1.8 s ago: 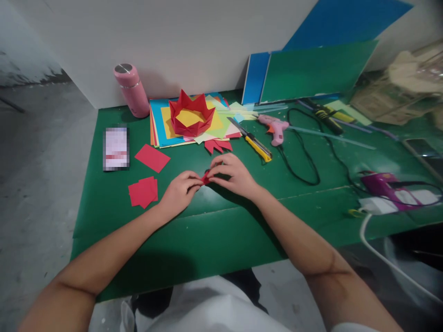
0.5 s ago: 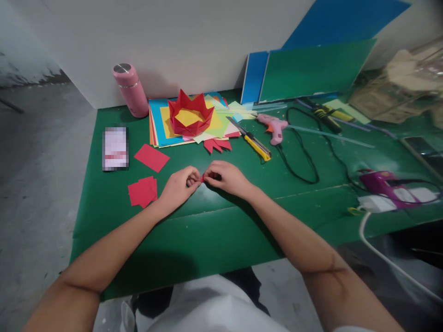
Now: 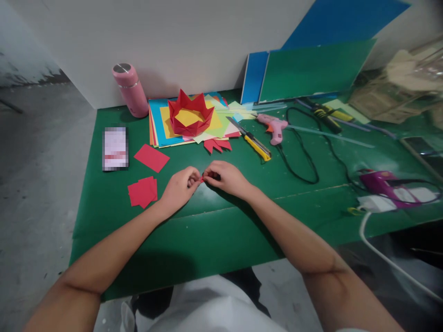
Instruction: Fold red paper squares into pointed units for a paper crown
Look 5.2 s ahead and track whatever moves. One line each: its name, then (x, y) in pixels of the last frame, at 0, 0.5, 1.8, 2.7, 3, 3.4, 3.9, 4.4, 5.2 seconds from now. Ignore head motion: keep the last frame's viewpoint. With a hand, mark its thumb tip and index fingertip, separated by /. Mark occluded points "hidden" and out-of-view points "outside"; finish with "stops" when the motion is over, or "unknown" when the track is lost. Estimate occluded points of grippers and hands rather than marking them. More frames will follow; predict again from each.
red folded paper unit: (202, 179) (204, 176) (201, 178) (208, 169) (209, 172) (207, 167) (209, 176) stops
left hand: (199, 182)/(199, 181) (202, 181)/(204, 183) (199, 175)/(195, 178) (199, 171)/(194, 177) (205, 178)/(197, 183) (202, 175)/(195, 181) (206, 184)/(197, 188) stops
right hand: (204, 178)/(206, 179) (204, 177)/(202, 175) (202, 175)/(202, 178) (203, 175)/(202, 171) (203, 177)/(202, 178) (206, 170)/(207, 177) (207, 170)/(207, 175) (213, 162)/(214, 176) (215, 160)/(207, 182)

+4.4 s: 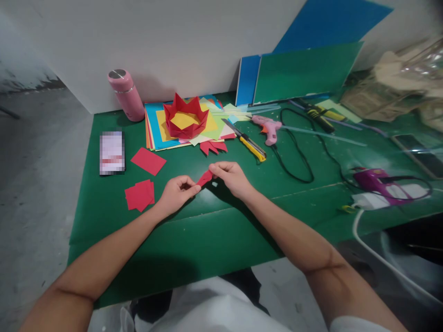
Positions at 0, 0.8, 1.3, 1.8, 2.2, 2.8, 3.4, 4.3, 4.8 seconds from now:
right hand: (209, 164)/(211, 178) (211, 162)/(204, 184) (199, 177)/(202, 179) (200, 178)/(201, 180) (201, 178)/(202, 180) (200, 177)/(202, 179) (199, 181)/(201, 182) stops

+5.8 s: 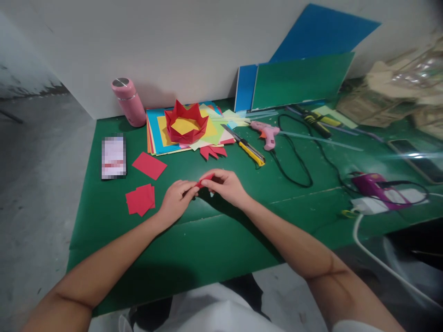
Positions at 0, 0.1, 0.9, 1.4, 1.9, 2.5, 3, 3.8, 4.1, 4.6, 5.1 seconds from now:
red folded paper unit: (205, 180) (205, 179) (198, 159) (194, 153) stops
red paper rectangle: (150, 166) (150, 166) (150, 166) (150, 166) (150, 166) (193, 179) (201, 186) (205, 172) stops
left hand: (199, 186)/(203, 192) (197, 185)/(202, 190) (198, 197)/(208, 197) (196, 196)/(206, 196) (204, 221)/(212, 227) (192, 187)/(198, 180) (194, 192)/(194, 173) (187, 180)/(182, 162) (185, 178)/(183, 165) (183, 180)/(184, 167) (185, 178)/(183, 167)
right hand: (200, 182)/(201, 182) (203, 177)/(202, 177) (202, 170)/(195, 166) (193, 166)/(193, 154) (173, 182)/(162, 172) (198, 191)/(194, 179) (203, 193)/(197, 177) (213, 172)/(211, 171) stops

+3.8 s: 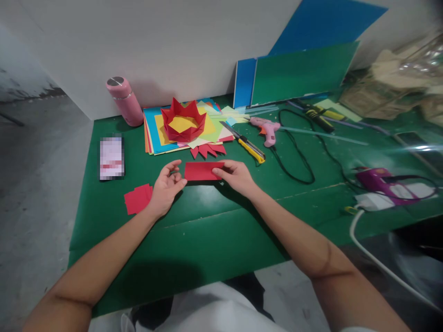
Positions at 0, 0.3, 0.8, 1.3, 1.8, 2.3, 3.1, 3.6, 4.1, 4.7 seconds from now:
red paper rectangle: (204, 171) (204, 170) (204, 170) (206, 170) (182, 162) (189, 166) (198, 177) (205, 178) stops
left hand: (186, 180)/(180, 162) (183, 177)/(182, 164) (181, 179)/(182, 166) (184, 177)/(181, 166) (174, 168)/(167, 163) (180, 172)/(170, 159) (199, 189)/(195, 181) (198, 188)/(196, 190) (199, 188)/(192, 187) (198, 187)/(192, 183)
right hand: (212, 170)/(210, 169) (212, 170)/(210, 168) (213, 170)/(210, 168) (214, 169)/(212, 167) (214, 169)/(209, 163) (216, 176)/(207, 187) (207, 179)/(208, 178) (205, 186)/(202, 168) (203, 183)/(206, 184) (203, 183)/(209, 185)

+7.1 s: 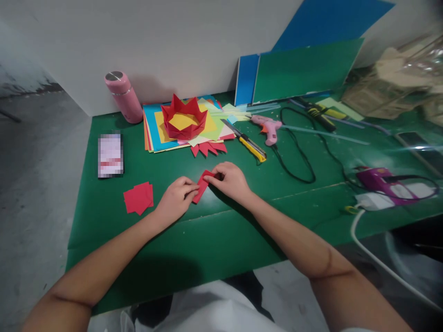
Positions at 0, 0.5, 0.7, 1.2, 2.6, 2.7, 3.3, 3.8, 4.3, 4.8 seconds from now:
left hand: (196, 190)/(202, 188) (196, 191)/(201, 192) (197, 191)/(201, 196) (198, 192)/(202, 195) (198, 192)/(203, 193) (198, 192)/(203, 192) (197, 190)/(204, 188) (197, 184)/(198, 181) stops
right hand: (203, 177)/(214, 180) (204, 177)/(211, 179) (204, 177)/(211, 178) (204, 177)/(211, 172) (196, 200)/(204, 186) (199, 195)/(207, 183) (211, 173)/(205, 165) (203, 184)/(198, 179) (206, 180)/(198, 180) (207, 179)/(204, 183)

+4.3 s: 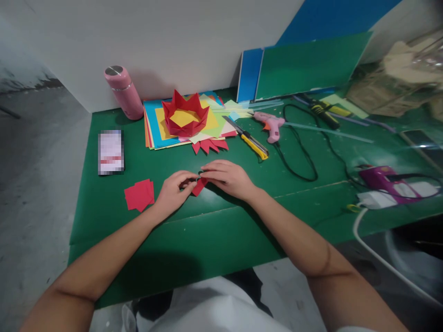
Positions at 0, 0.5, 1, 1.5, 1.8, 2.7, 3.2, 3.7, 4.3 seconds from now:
red paper rectangle: (200, 185) (203, 180) (199, 186) (201, 180) (202, 177) stops
right hand: (207, 178)/(199, 178) (208, 176)/(205, 181) (205, 187)/(202, 187) (202, 192)/(201, 189) (203, 188)/(200, 188) (200, 184)/(204, 186) (199, 186)/(199, 186) stops

